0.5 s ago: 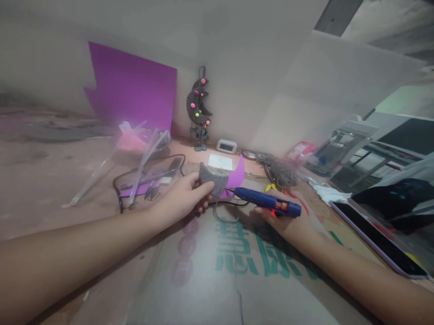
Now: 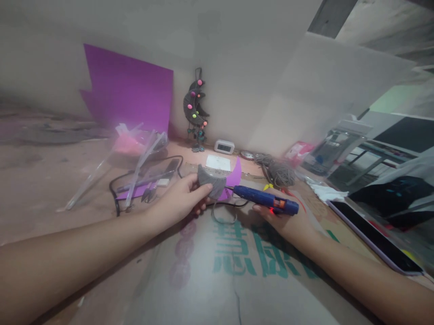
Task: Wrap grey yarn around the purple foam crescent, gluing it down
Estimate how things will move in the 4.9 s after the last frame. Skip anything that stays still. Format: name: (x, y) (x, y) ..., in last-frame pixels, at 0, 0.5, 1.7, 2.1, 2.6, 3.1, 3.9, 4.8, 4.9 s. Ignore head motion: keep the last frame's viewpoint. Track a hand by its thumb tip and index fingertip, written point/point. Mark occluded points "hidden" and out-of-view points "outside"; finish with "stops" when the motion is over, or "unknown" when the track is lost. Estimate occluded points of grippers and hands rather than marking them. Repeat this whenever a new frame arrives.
purple foam crescent wrapped with grey yarn: (221, 187) (221, 188) (224, 185) (225, 186) (225, 187) (225, 187) (225, 187) (232, 197) (232, 199)
blue hot glue gun: (266, 200) (266, 199) (273, 200) (270, 198) (270, 197) (270, 197) (269, 197) (283, 171) (279, 166)
left hand: (214, 186)/(207, 191) (215, 187)/(208, 192) (213, 185)/(207, 193) (216, 186)/(207, 194) (217, 187)/(208, 194) (216, 187)/(207, 193) (217, 188)/(208, 194) (219, 194)/(213, 198) (220, 193)/(214, 199)
right hand: (255, 204)/(261, 207) (256, 203)/(262, 206) (261, 203)/(261, 203) (260, 203)/(262, 203) (261, 201)/(261, 198) (261, 200)/(262, 199) (262, 200)/(262, 199) (277, 172)/(266, 181) (272, 172)/(264, 177)

